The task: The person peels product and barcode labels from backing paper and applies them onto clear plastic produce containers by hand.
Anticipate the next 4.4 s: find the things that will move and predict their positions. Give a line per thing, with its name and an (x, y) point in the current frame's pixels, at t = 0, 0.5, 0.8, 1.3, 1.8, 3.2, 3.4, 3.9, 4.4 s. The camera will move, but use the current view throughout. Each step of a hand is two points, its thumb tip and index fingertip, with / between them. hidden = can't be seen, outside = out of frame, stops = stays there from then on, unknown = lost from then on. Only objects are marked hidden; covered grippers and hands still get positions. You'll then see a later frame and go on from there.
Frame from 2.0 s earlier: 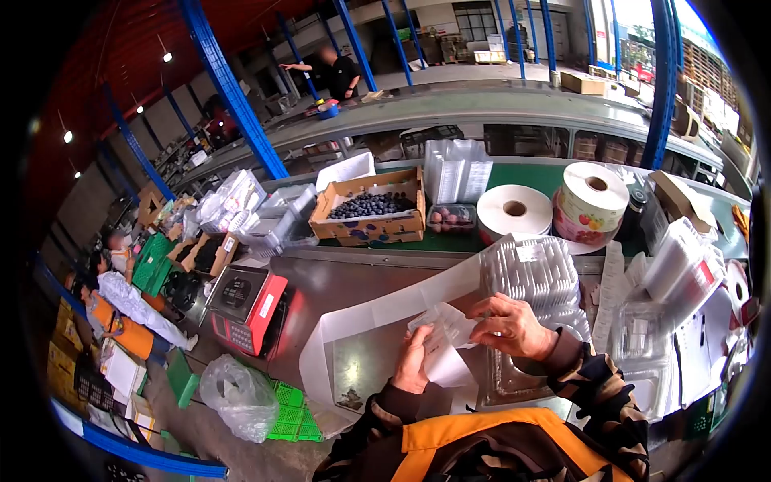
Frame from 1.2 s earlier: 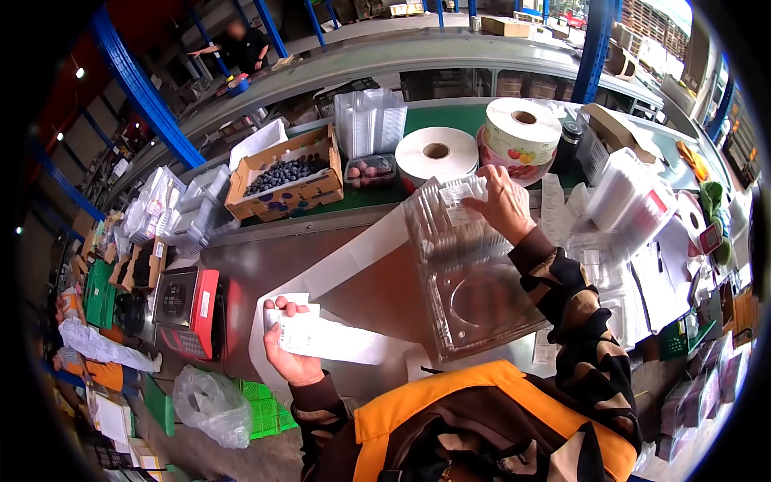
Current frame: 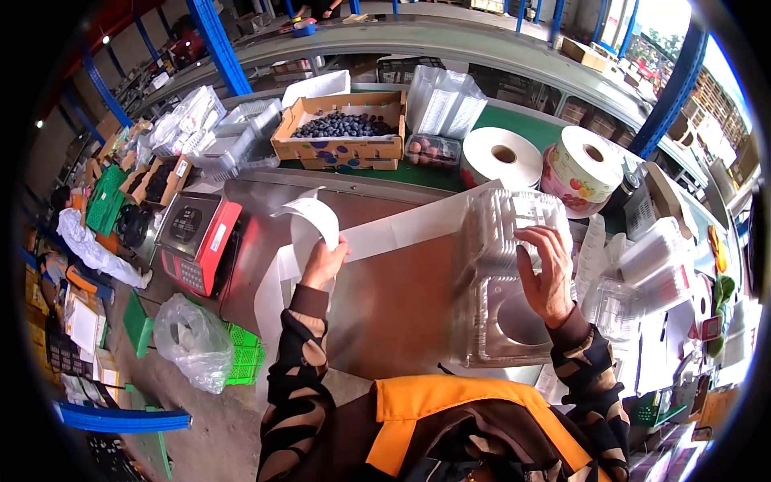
white barcode label strip: (316, 217) (305, 238) (225, 258) (241, 254) (313, 358) (278, 278) (240, 294) (294, 277) (307, 291)
long product label backing strip: (379, 236) (379, 236) (338, 249) (352, 218) (345, 232) (355, 264) (315, 250) (297, 314) (362, 245)
tomato product label: hidden hidden hidden hidden (308, 268) (373, 224) (445, 189) (343, 279) (433, 281)
left hand: (344, 245)/(343, 245) (292, 245)/(291, 241) (255, 268)/(256, 277) (259, 247)/(245, 245) (321, 304)/(304, 320) (313, 303)/(307, 296) (262, 296)/(256, 289) (336, 301)/(326, 294) (341, 318)/(341, 290)
right hand: (524, 252)/(522, 235) (456, 277)/(454, 269) (458, 275)/(455, 268) (456, 277)/(455, 270) (317, 253)/(312, 255) (389, 228)/(390, 243) (493, 171)/(480, 170) (346, 270)/(351, 256) (477, 279)/(476, 270)

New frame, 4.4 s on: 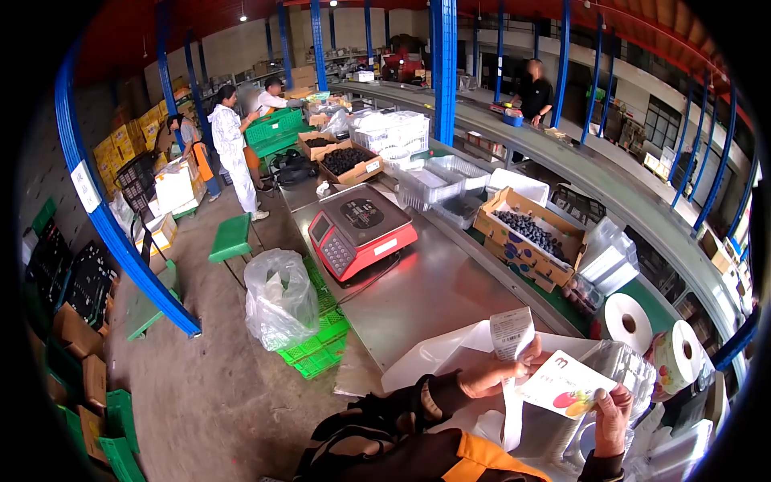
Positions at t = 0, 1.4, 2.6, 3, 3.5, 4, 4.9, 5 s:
white barcode label strip: (511, 343) (561, 428) (538, 403) (538, 404) (531, 406) (530, 411) (560, 416) (561, 420)
clear plastic clamshell container: (620, 392) (620, 392) (620, 392) (620, 392) (620, 392) (620, 392) (695, 405) (695, 434)
tomato product label: (566, 386) (597, 444) (598, 443) (598, 443) (598, 443) (598, 443) (692, 440) hidden
left hand: (525, 374)/(534, 356) (551, 449)/(562, 453) (538, 429)/(545, 425) (540, 430)/(547, 426) (534, 433)/(545, 427) (533, 439)/(544, 434) (560, 438)/(577, 437) (561, 438)/(569, 438)
right hand: (602, 394)/(601, 389) (615, 449)/(640, 442) (584, 470)/(578, 448) (575, 475)/(575, 454) (573, 475)/(570, 453) (559, 468)/(552, 449) unknown

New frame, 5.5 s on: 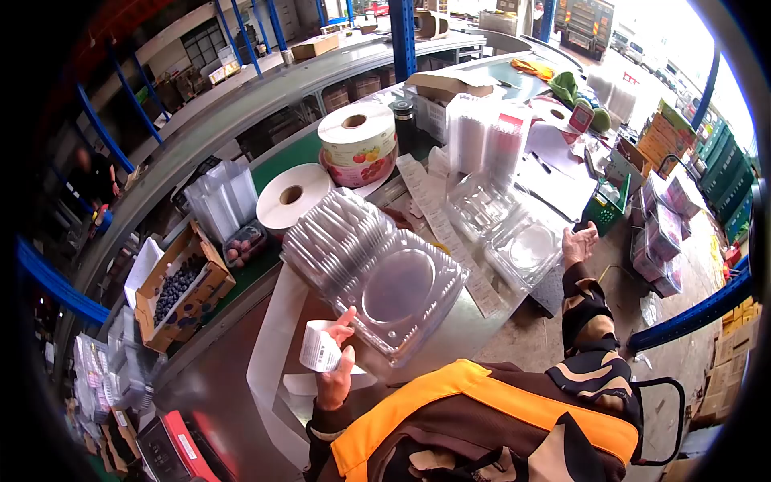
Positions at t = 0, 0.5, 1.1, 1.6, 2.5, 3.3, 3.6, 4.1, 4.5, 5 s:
white barcode label strip: (319, 348) (272, 368) (272, 336) (288, 335) (290, 333) (269, 330) (272, 344) (294, 352) (298, 351) (305, 356)
small white barcode label: hidden (272, 365) (283, 340) (299, 340) (293, 332) (308, 228) stops
small white barcode label: hidden hidden hidden hidden hidden (277, 333) (278, 348) (286, 353) (293, 350) (302, 347)
left hand: (355, 350)/(352, 329) (239, 350)/(251, 300) (270, 336)/(272, 322) (291, 334)/(291, 321) (280, 333)/(280, 328) (262, 341)/(251, 330) (263, 355)/(250, 335) (265, 345)/(266, 336) (276, 345)/(274, 337) (287, 347)/(296, 336)
right hand: (574, 227)/(587, 227) (287, 371)/(279, 338) (301, 342)/(291, 333) (311, 340)/(308, 333) (321, 332)/(310, 329) (288, 275)/(294, 268) (283, 333)/(293, 337) (296, 336)/(301, 325) (301, 336)/(289, 325) (318, 342)/(301, 345)

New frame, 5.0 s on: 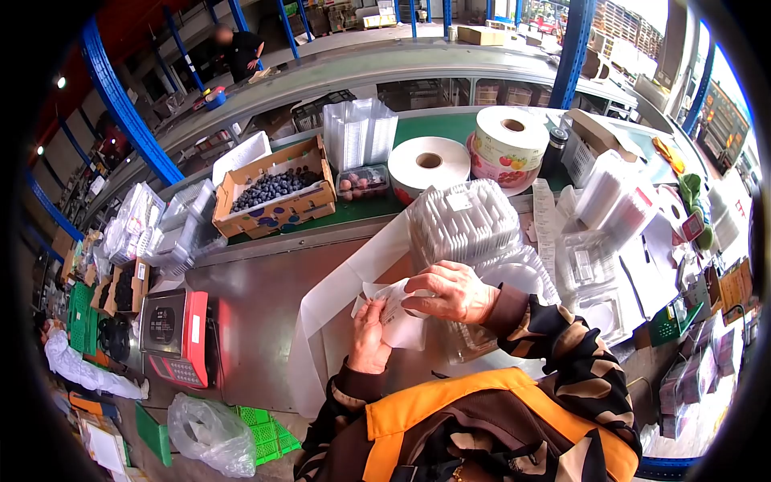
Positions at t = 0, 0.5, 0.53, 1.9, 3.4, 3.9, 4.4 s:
white barcode label strip: (395, 313) (325, 305) (324, 304) (256, 291) (253, 323) (284, 316) (282, 318)
long product label backing strip: (331, 289) (331, 289) (331, 289) (336, 301) (351, 339) (400, 336) (399, 335)
tomato product label: hidden hidden hidden hidden (336, 287) (363, 277) (356, 279)
small white barcode label: (398, 304) (472, 199) (473, 198) hidden hidden hidden hidden
left hand: (377, 296)/(390, 290) (261, 315)/(262, 270) (256, 318)/(257, 272) (280, 312)/(273, 312) (311, 335)/(302, 326) (346, 339)/(339, 328) (341, 338)/(334, 330)
right hand: (421, 307)/(408, 303) (482, 189)/(485, 190) (482, 191)/(487, 191) (430, 226)/(432, 219) (338, 323)/(361, 310) (327, 342)/(351, 330) (333, 335)/(347, 328)

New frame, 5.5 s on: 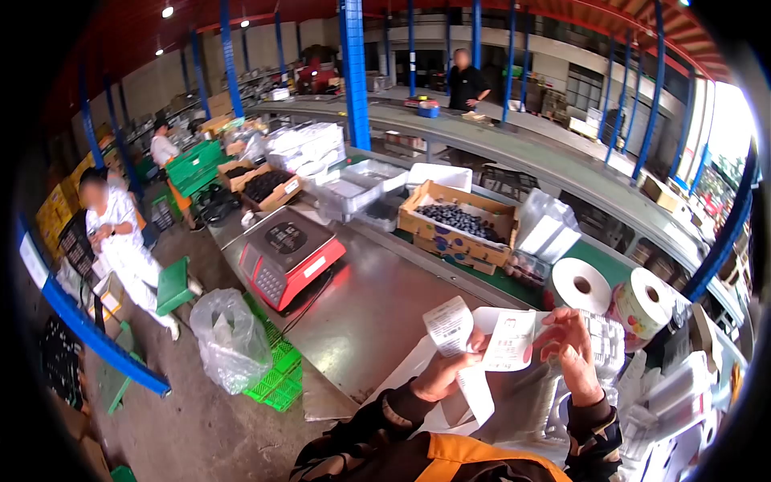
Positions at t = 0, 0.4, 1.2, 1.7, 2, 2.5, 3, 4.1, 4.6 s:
white barcode label strip: (455, 337) (488, 349) (532, 408) (540, 351) (539, 352) (537, 381) (546, 353) (545, 348) (515, 334)
long product label backing strip: (412, 368) (522, 328) stops
clear plastic clamshell container: (590, 368) (590, 368) (590, 368) (590, 368) (590, 368) (617, 373) (622, 463) (630, 449) (630, 449)
tomato product label: (508, 339) (553, 364) (581, 409) (586, 409) (586, 408) hidden hidden hidden hidden
small white barcode label: hidden hidden hidden hidden hidden hidden hidden (547, 363) (611, 321)
left hand: (480, 360)/(476, 347) (499, 370)/(495, 357) (538, 423)/(549, 422) (546, 385)/(557, 377) (546, 387)/(554, 380) (550, 408)/(560, 407) (551, 394)/(564, 381) (537, 350)/(545, 343) (517, 333)/(515, 320)
right hand: (564, 348)/(554, 320) (580, 371)/(577, 362) (595, 416)/(611, 410) (574, 444)/(574, 430) (563, 444)/(563, 431) (601, 372)/(606, 358) outside (558, 376)/(564, 368) (612, 316)/(614, 318)

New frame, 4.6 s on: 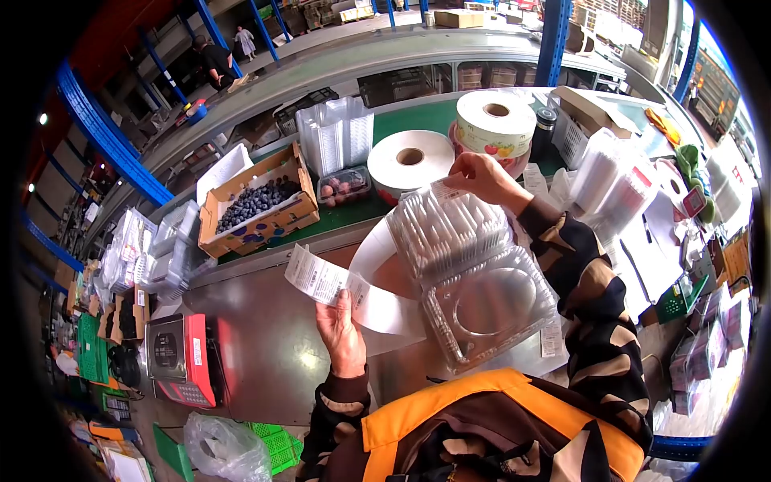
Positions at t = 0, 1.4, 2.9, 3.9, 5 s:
white barcode label strip: (343, 293) (362, 318) (245, 375) (324, 296) (262, 286)
long product label backing strip: (371, 251) (371, 251) (371, 251) (358, 332) (341, 351)
small white barcode label: (448, 189) (441, 207) stops
small white barcode label: (325, 284) (371, 326) (446, 225) (456, 224) (456, 224)
left hand: (342, 294)/(333, 279) (357, 308)/(356, 290) (171, 377)/(161, 358) (347, 295)/(348, 295) (340, 301)/(327, 290)
right hand: (445, 182)/(453, 180) (390, 314)/(382, 298) (448, 219)/(444, 197) (350, 299)/(349, 272) (348, 307)/(355, 275)

